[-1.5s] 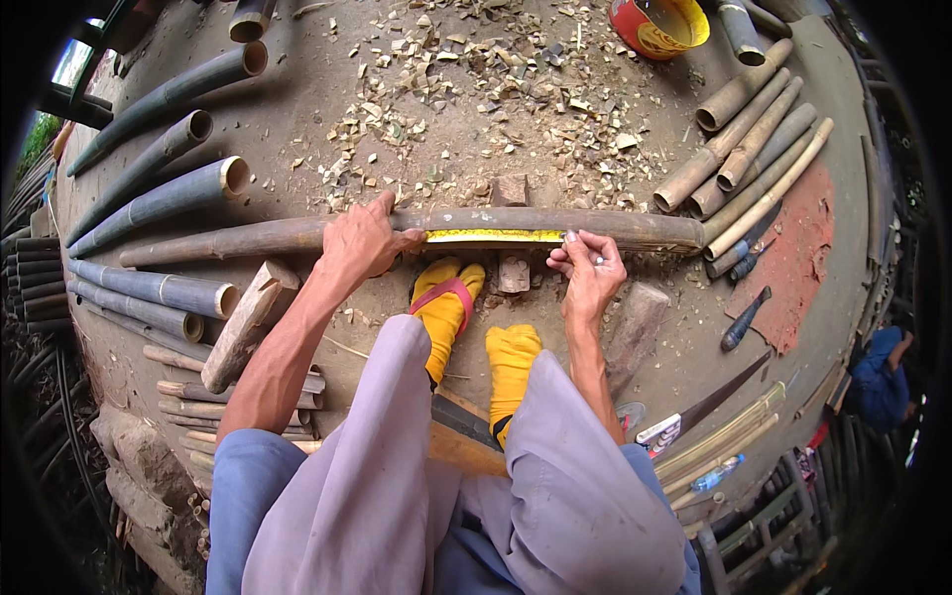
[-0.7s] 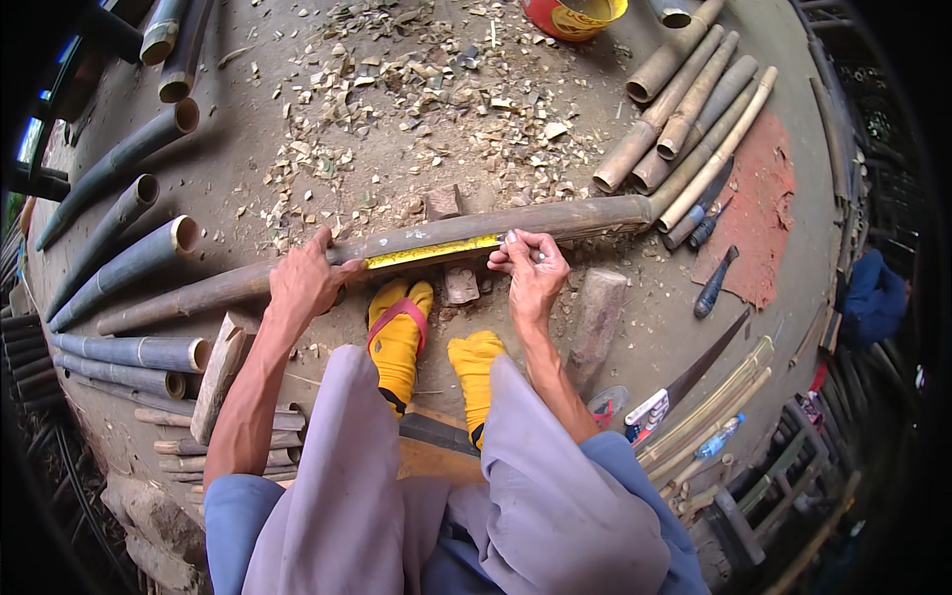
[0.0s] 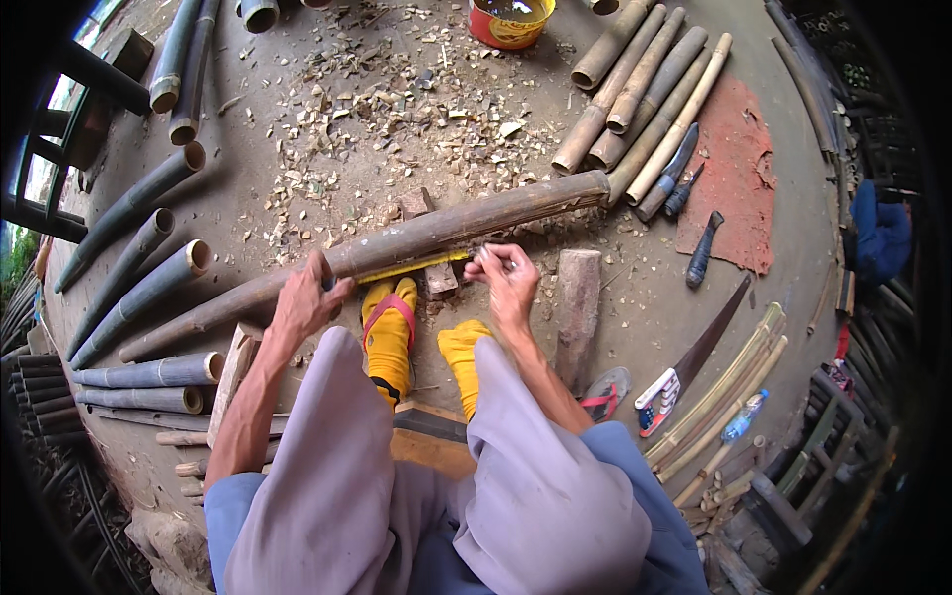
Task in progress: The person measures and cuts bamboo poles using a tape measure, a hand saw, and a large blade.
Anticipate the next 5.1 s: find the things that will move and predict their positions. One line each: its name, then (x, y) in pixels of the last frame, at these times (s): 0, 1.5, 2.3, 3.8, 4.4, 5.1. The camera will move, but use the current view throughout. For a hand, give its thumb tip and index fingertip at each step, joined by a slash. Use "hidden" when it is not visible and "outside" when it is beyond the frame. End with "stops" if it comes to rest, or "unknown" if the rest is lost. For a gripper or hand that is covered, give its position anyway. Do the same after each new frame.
hand saw with white handle: (689, 364) (522, 292) (516, 351) (472, 221) (505, 346) (465, 228)
left hand: (349, 279)/(323, 271) (462, 219)/(441, 209) (464, 238)/(448, 206) (440, 226)/(438, 208) (434, 229)/(429, 210) (438, 223)/(435, 202)
right hand: (485, 250)/(484, 248) (540, 403)/(563, 375) (541, 451)/(551, 431) (495, 319)/(498, 308) (541, 450)/(548, 428) (485, 316)/(493, 286)

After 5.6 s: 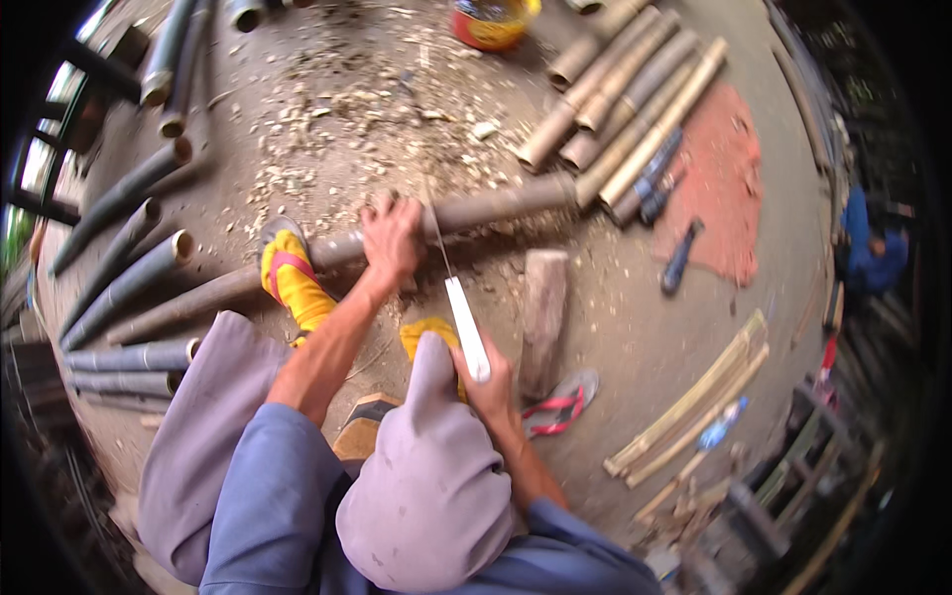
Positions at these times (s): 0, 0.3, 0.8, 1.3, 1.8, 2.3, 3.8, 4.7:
long brown bamboo pole: (351, 247) (345, 265) (326, 270) (348, 222) (349, 232) (349, 238) (340, 238) (335, 241)
hand saw with white handle: (448, 268) (466, 253) (477, 303) (463, 294) (460, 289) (452, 291) (458, 256) (468, 307)
short tan bamboo tube: (588, 89) (588, 89) (588, 89) (588, 89) (588, 89) (611, 71) (627, 48) (627, 48)
left hand: (412, 236)/(416, 214) (431, 249)/(434, 231) (439, 256)/(429, 225) (417, 204)/(412, 184) (415, 218)/(412, 199) (421, 229)/(414, 203) (416, 230)/(415, 193) (411, 237)/(409, 199)
right hand: (457, 357)/(474, 329) (468, 360)/(480, 342) (488, 426)/(498, 396) (479, 387)/(492, 356) (477, 377)/(492, 349) (529, 153)/(525, 136) (483, 362)/(490, 331) (499, 425)/(507, 402)

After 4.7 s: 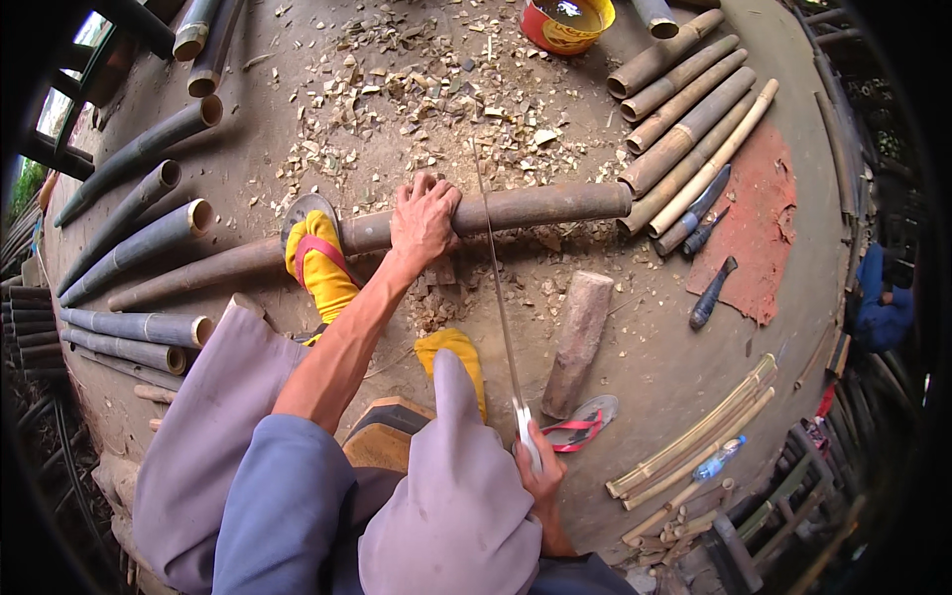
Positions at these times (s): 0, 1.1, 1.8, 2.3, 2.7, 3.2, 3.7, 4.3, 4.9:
long brown bamboo pole: (369, 232) (282, 253) (282, 253) (282, 253) (278, 250) (266, 256) (322, 239) (357, 243) (358, 241)
short split bamboo piece: hidden (569, 197) (628, 382) (711, 374) (606, 329) (234, 131) hidden hidden hidden
hand saw with white handle: (504, 320) (720, 339) (685, 398) stops
left hand: (449, 238)/(453, 198) (514, 211)/(527, 158) (570, 406)/(576, 362) (274, 248)/(286, 212) (316, 274)/(314, 222) (330, 267)/(326, 221) (316, 254)/(314, 220) (352, 278)/(345, 237) (317, 317)/(309, 292)
right hand: (522, 444)/(533, 422) (668, 414)/(686, 407) (621, 409)/(630, 373) (706, 418)/(730, 394) (663, 363)/(656, 344) (294, 73)/outside (510, 288)/(528, 265) (467, 297)/(484, 273) (473, 314)/(472, 298)

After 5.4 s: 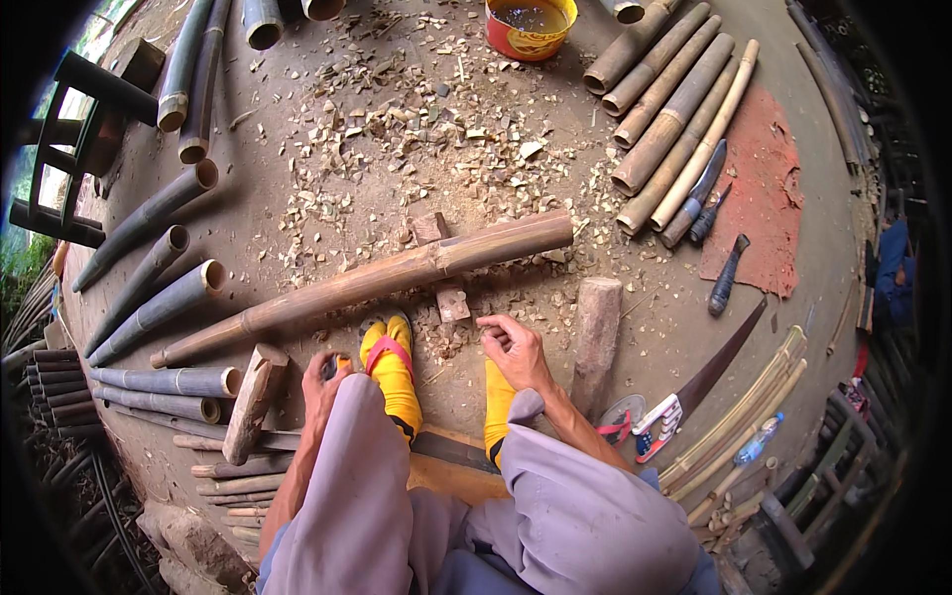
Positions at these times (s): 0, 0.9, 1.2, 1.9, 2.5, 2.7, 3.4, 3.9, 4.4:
yellow and black tape measure: (336, 367) (362, 291) (367, 286) (369, 289) stops
curved knife with dark handle: (727, 275) (727, 275) (730, 268) (713, 261) (550, 235) (546, 237) (551, 143) (555, 233) (505, 253)
left hand: (350, 372)/(341, 360) (378, 288)/(356, 276) stops
right hand: (486, 340)/(481, 321) (564, 230)/(566, 233) (707, 263)/(727, 254) (724, 283)/(716, 244) (550, 246)/(572, 236) (546, 247)/(568, 238) (547, 151)/(572, 149) (551, 246)/(568, 236) (509, 265)/(532, 253)

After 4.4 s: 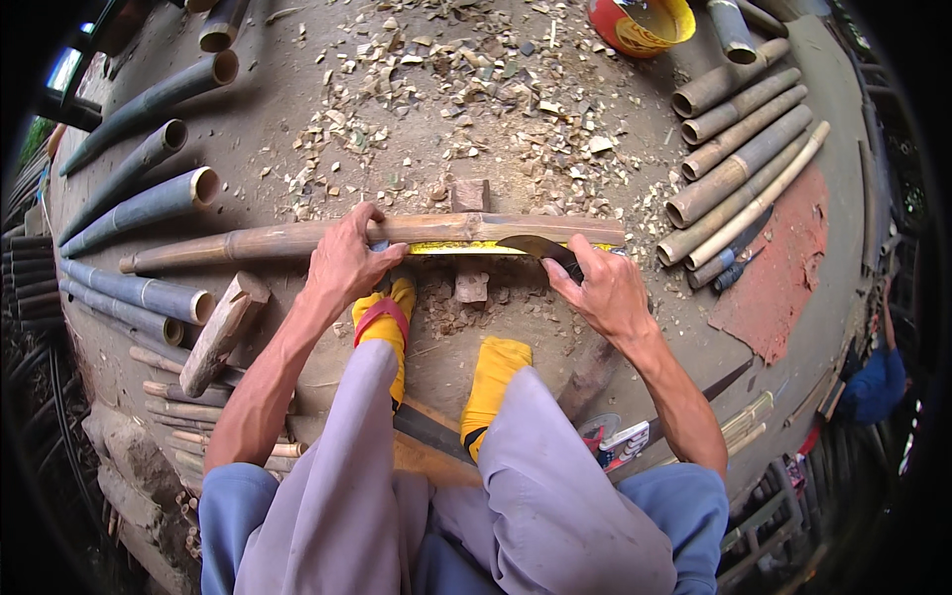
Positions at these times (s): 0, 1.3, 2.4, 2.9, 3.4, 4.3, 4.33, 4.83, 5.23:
long brown bamboo pole: (369, 235) (356, 236) (368, 230) (368, 230) (368, 230) (415, 195) (416, 193) (396, 191) (396, 191)
yellow and black tape measure: (381, 248) (368, 251) (356, 297) (312, 301) (318, 305) stops
curved knife with dark handle: (558, 254) (468, 238) (718, 343) (711, 328) (710, 342) stops
left hand: (399, 248)/(374, 220) (385, 248)/(361, 221) (381, 309)/(364, 310) (330, 300)/(315, 301) (331, 302)/(318, 287) (368, 215)/(372, 179) (369, 217)/(372, 177) (314, 315)/(311, 283) (350, 226)/(353, 167)
right hand: (551, 263)/(577, 257) (453, 246)/(479, 231) (719, 328)/(747, 323) (711, 317)/(734, 312) (518, 313)/(536, 286) (453, 289)/(477, 257) (470, 298)/(490, 269) (596, 445)/(613, 436) (587, 445)/(610, 439)

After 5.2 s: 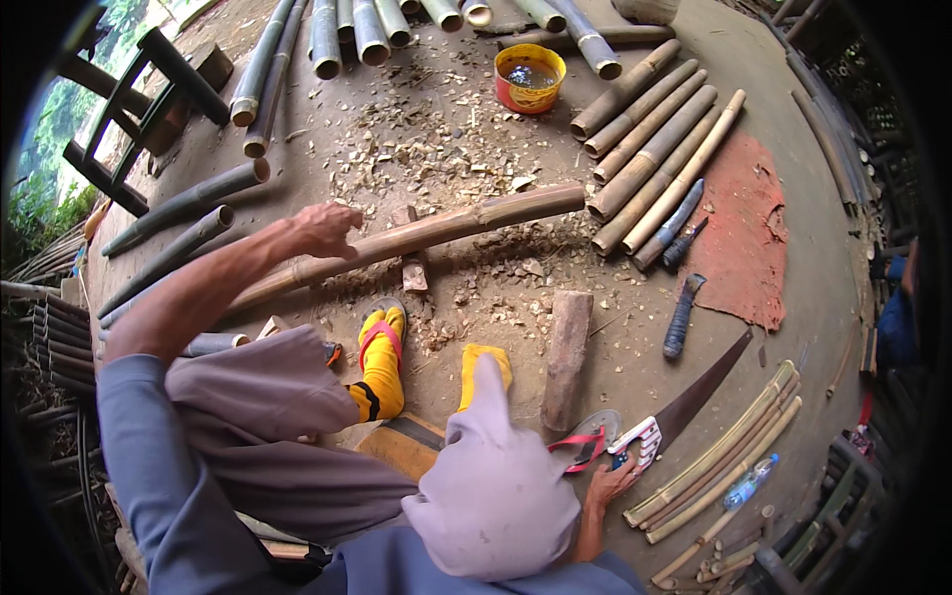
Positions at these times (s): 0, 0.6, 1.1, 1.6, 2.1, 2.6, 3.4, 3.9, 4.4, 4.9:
long brown bamboo pole: (379, 245) (401, 238) (401, 243) (400, 242) (401, 238) (395, 241) (337, 258) stops
yellow and black tape measure: (330, 354) (330, 354) (330, 354) (330, 354) (330, 354) (330, 354) (330, 354) (365, 285) (481, 300) (500, 223)
hand saw with white handle: (681, 409) (718, 393) (469, 279) (458, 257) (459, 251) (466, 231) (683, 420) (675, 391) stops
left hand: (356, 260)/(357, 225) (456, 242)/(446, 214) (459, 224)/(449, 224) (462, 227)/(452, 224) (464, 229)/(450, 227) (459, 235)/(451, 219) (354, 303)/(347, 268) (388, 301)/(375, 283) (472, 290)/(477, 279) (387, 243)/(384, 240)
right hand: (606, 466)/(628, 453) (652, 466)/(661, 467) (487, 388)/(508, 359) (478, 381)/(495, 349) (477, 359)/(489, 327) (494, 335)/(509, 306) (625, 470)/(655, 454) (583, 395)/(605, 368) (488, 311)/(486, 282) (510, 237)/(500, 208)

